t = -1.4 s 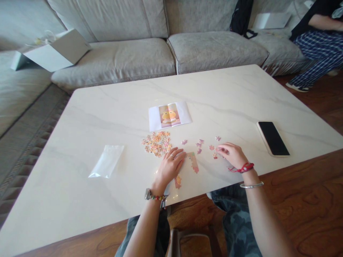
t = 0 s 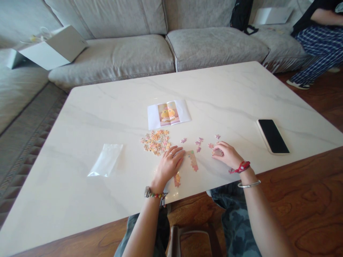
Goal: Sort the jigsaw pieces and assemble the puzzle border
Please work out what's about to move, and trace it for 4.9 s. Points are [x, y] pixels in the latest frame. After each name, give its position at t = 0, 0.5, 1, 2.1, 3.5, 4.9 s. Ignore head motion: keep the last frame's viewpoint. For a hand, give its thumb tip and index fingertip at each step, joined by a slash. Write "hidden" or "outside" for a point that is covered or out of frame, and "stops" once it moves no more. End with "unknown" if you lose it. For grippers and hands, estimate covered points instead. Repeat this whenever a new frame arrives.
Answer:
small orange-pink jigsaw piece: [214, 153] [195, 170] [196, 170] [211, 152] stops
left hand: [182, 158]/[186, 153] [183, 159]/[187, 153] [183, 159]/[187, 153] [182, 159]/[186, 154] [171, 154]/[175, 149] [171, 155]/[176, 149]
right hand: [214, 156]/[214, 153] [199, 174]/[195, 171] [200, 171]/[196, 171] [213, 154]/[213, 153] [225, 141]/[222, 140] [218, 144]/[218, 143]

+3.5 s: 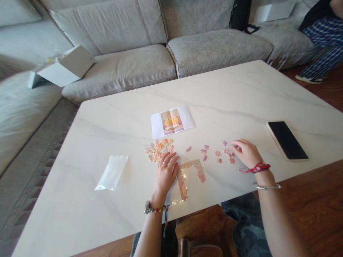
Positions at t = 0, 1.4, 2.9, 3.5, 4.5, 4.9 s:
right hand: [233, 147]/[230, 146] [226, 151]/[226, 150] [230, 148]/[229, 151] [238, 158]/[235, 157] [232, 161]/[232, 160] [232, 161]/[232, 161]

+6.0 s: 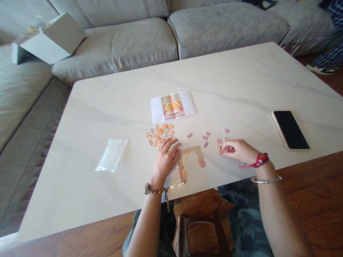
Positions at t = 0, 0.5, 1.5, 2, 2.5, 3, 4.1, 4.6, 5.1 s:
pink jigsaw piece: [221, 152] [218, 156] [225, 162] stops
right hand: [223, 153]/[223, 154] [221, 157]/[221, 157] [236, 145]/[235, 142] [234, 147]/[234, 146] [232, 149]/[233, 149] [233, 150]/[234, 150] stops

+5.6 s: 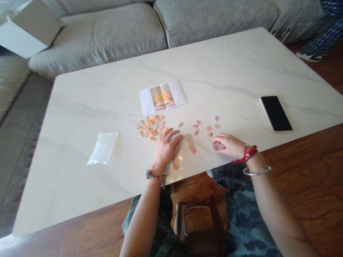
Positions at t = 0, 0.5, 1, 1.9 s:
pink jigsaw piece: [215, 147] [205, 155] [195, 154] [195, 157]
left hand: [179, 142]/[183, 138] [184, 146]/[190, 140] [189, 150]/[195, 146] [189, 150]/[194, 146]
right hand: [217, 151]/[214, 147] [207, 157]/[205, 155] [197, 158]/[195, 160] [197, 159]/[195, 161]

